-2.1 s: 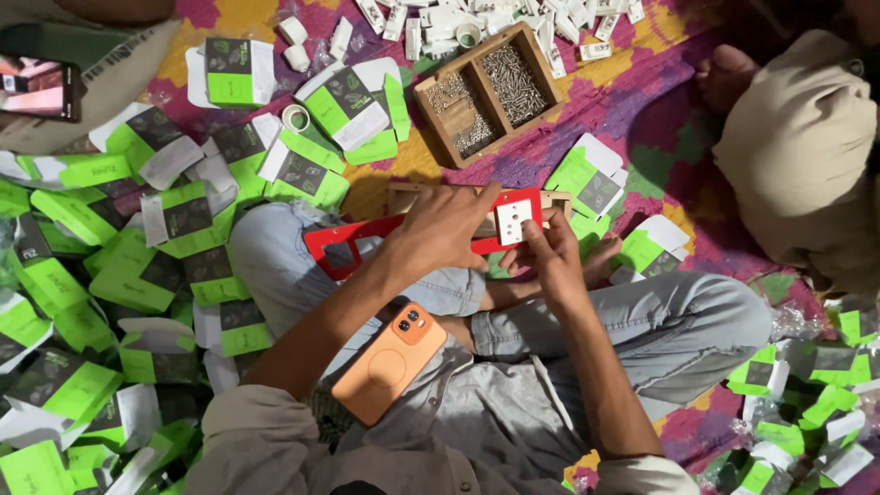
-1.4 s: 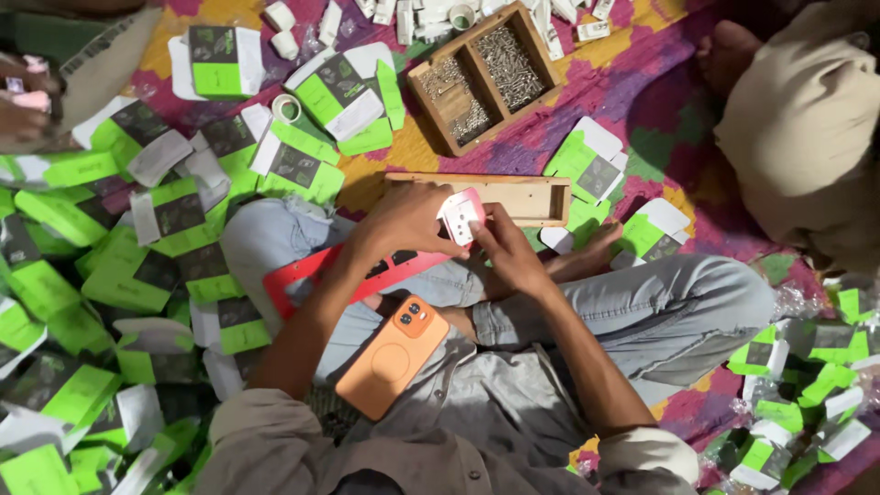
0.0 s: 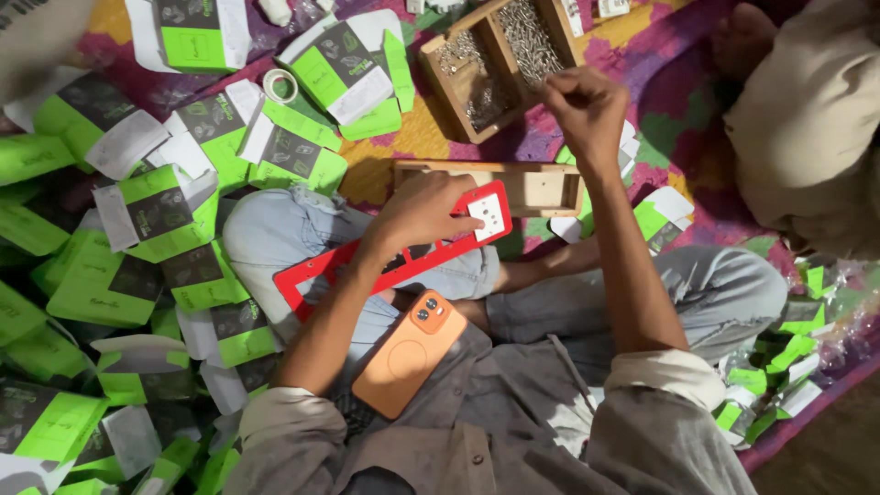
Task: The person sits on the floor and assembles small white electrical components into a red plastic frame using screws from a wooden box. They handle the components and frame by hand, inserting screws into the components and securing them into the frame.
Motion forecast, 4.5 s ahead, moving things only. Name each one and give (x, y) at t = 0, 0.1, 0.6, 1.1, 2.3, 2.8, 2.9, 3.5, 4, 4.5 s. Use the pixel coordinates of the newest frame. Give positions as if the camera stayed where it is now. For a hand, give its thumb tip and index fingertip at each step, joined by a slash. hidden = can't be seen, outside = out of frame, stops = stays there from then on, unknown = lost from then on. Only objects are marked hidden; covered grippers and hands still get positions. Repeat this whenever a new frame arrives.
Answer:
red plastic frame: (396, 258) (393, 256) (392, 254) (391, 254) (392, 255) (394, 255) (395, 261) (466, 129) (416, 185) (426, 170)
white square socket: (487, 216) (486, 216) (485, 214) (485, 215) (487, 215) (486, 216) (485, 216) (490, 106) (402, 67) (430, 71)
left hand: (477, 226)/(464, 199) (475, 226)/(463, 198) (477, 224)/(468, 192) (475, 222)/(464, 192) (477, 225)/(469, 192) (482, 231)/(470, 196) (473, 246)/(468, 199) (486, 170)/(470, 92) (363, 87)/(432, 70) (391, 97)/(449, 76)
right hand: (543, 85)/(545, 80) (542, 116)/(544, 113) (521, 213)/(519, 206) (501, 216)/(501, 201) (499, 203)/(494, 202) (485, 197)/(503, 181) (486, 198)/(498, 182) (554, 139)/(539, 139) (458, 81)/(449, 68) (469, 66)/(468, 66)

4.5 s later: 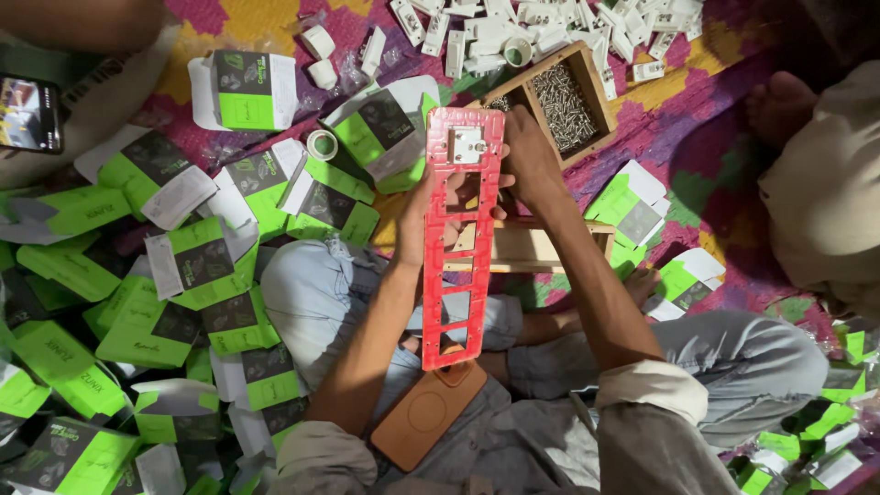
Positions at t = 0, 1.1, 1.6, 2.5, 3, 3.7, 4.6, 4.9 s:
red plastic frame: (458, 237) (468, 252) (468, 251) (469, 254) (466, 253) (467, 254) (462, 245) (491, 235)
white square socket: (467, 144) (492, 159) (488, 156) (484, 156) (482, 155) (485, 157) (471, 145) (476, 154)
left hand: (429, 169)/(485, 147) (452, 173)/(497, 164) (449, 169)/(501, 170) (442, 168)/(498, 170) (441, 167)/(491, 161) (442, 167)/(500, 171) (432, 171)/(482, 158) (470, 183)/(449, 144)
right hand: (502, 126)/(501, 126) (519, 173)/(520, 163) (504, 190)/(521, 175) (497, 204)/(517, 191) (499, 203)/(513, 172) (501, 204)/(515, 162) (499, 217)/(523, 177) (504, 234)/(508, 189)

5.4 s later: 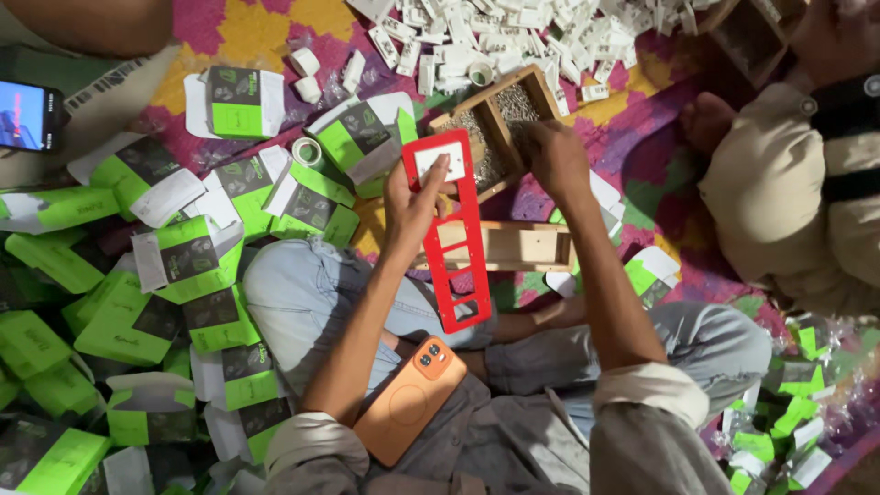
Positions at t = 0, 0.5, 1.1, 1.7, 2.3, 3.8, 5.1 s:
red plastic frame: (450, 234) (452, 236) (453, 238) (455, 238) (480, 235) (423, 56) (471, 161)
white square socket: (440, 162) (443, 163) (445, 167) (448, 169) (491, 141) (426, 173) (489, 275)
left hand: (441, 162)/(441, 156) (445, 162)/(444, 161) (451, 165)/(448, 161) (455, 169)/(453, 163) (488, 201)/(494, 159) (419, 175)/(408, 143) (436, 246)/(502, 251)
right hand: (524, 138)/(522, 125) (535, 135)/(529, 133) (474, 171)/(476, 162) (467, 165)/(488, 153) (524, 142)/(530, 126) (485, 168)/(478, 155) (533, 286)/(538, 277)

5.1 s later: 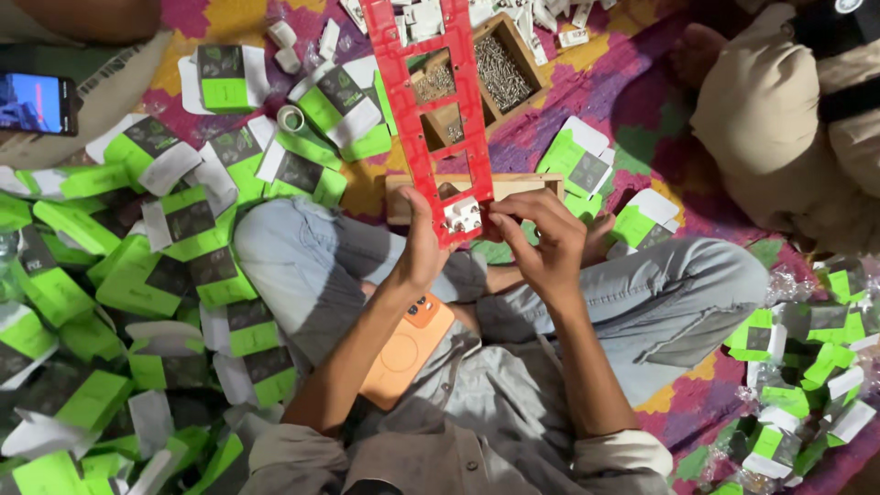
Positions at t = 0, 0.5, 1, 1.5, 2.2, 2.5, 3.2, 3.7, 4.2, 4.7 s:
red plastic frame: (433, 103) (466, 126) (477, 133) (480, 133) (485, 134) (483, 135) (487, 137) (487, 137) (646, 202) (582, 208)
white square socket: (462, 216) (489, 246) (502, 252) (509, 259) (512, 263) (513, 263) (515, 265) (514, 266) (486, 233) (475, 222)
left hand: (405, 188)/(476, 193) (424, 217)/(491, 226) (431, 224)/(502, 228) (434, 230)/(510, 219) (437, 232)/(512, 217) (436, 229)/(512, 217) (441, 232)/(515, 215) (439, 232)/(515, 231) (523, 261)/(476, 213) (477, 204)/(483, 194)
right hand: (496, 216)/(499, 204) (518, 248)/(527, 233) (532, 252)/(549, 241) (537, 269)/(556, 251) (524, 280)/(550, 249) (519, 283)/(542, 259) (520, 281)/(545, 257) (520, 282)/(542, 259) (610, 292)/(598, 220) (565, 220)/(554, 197)

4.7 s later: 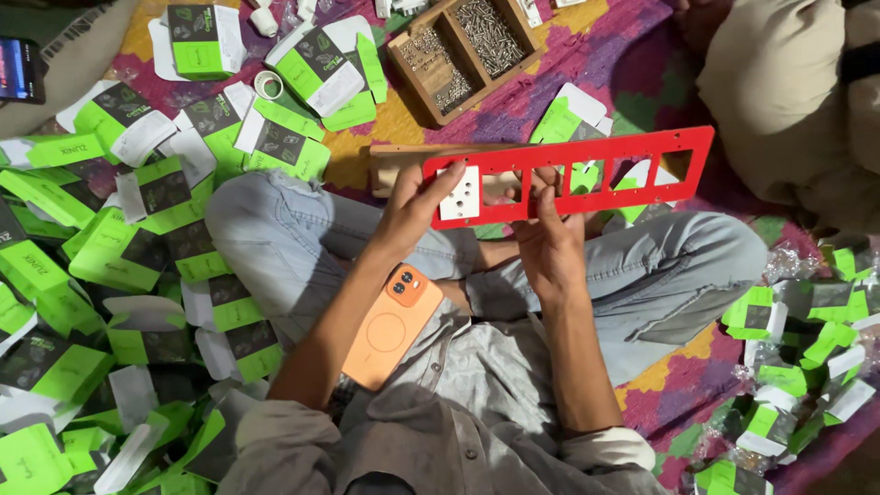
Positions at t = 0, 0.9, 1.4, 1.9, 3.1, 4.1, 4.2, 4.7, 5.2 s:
red plastic frame: (571, 176) (508, 185) (495, 179) (492, 152) (510, 161) (518, 136) (513, 135) (509, 151) (508, 154)
white square socket: (459, 193) (450, 184) (458, 176) (442, 155) (435, 163) (428, 161) (426, 156) (438, 159) (441, 160)
left hand: (461, 173)/(468, 163) (450, 153)/(458, 154) (459, 149)/(465, 156) (440, 127)/(451, 132) (428, 128)/(440, 134) (435, 162)/(442, 139) (450, 172)/(444, 133) (464, 174)/(453, 140) (466, 177)/(456, 143)
right hand: (553, 188)/(542, 165) (492, 115)/(496, 123) outside outside (473, 143)/(474, 124) (455, 182)/(451, 144) (455, 182)/(450, 143) (485, 53)/(478, 36) (492, 44)/(492, 39)

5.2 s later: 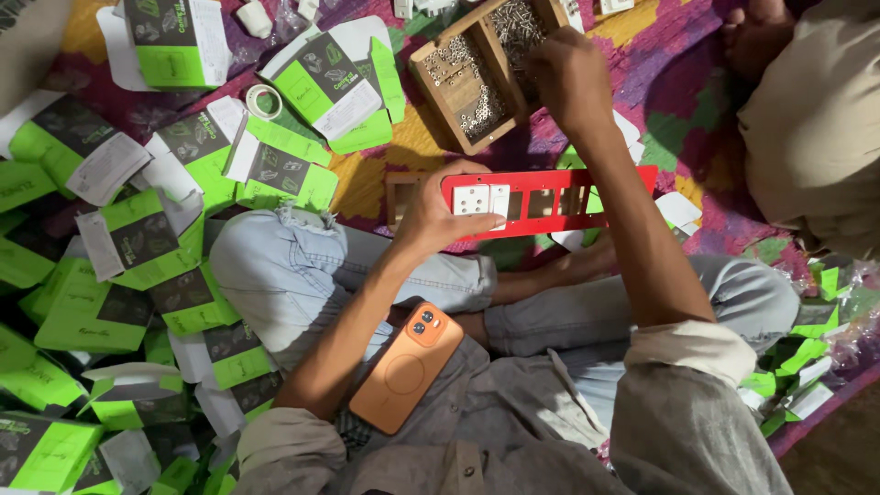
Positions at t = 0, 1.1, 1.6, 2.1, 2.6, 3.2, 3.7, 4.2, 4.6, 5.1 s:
red plastic frame: (547, 201) (545, 192) (541, 187) (514, 128) (527, 141) (519, 145) (523, 146) (530, 154) (533, 164) (536, 165)
white square socket: (470, 201) (474, 199) (473, 197) (427, 165) (429, 175) (428, 177) (430, 178) (439, 180) (449, 190) (454, 190)
narrow white switch: (499, 203) (501, 196) (500, 197) (456, 153) (462, 166) (460, 170) (462, 170) (470, 173) (478, 182) (483, 183)
long shallow wooden box: (478, 197) (478, 197) (478, 197) (478, 197) (491, 204) (488, 207) (491, 209) (490, 223) stops
left hand: (499, 222)/(488, 181) (499, 217)/(489, 181) (496, 218)/(486, 177) (464, 177)/(439, 141) (469, 185)/(446, 146) (466, 188)/(440, 148) (468, 188)/(445, 151) (473, 193)/(453, 155) (480, 203)/(462, 164) (483, 202)/(466, 163)
right hand: (530, 60)/(531, 56) (523, 194)/(524, 186) (513, 193)/(512, 183) (580, 201)/(585, 192) (538, 204)/(535, 197) (543, 208)/(552, 195) (537, 207)/(548, 201) (556, 210)/(561, 210) (518, 204)/(514, 200) (503, 183)/(494, 172)

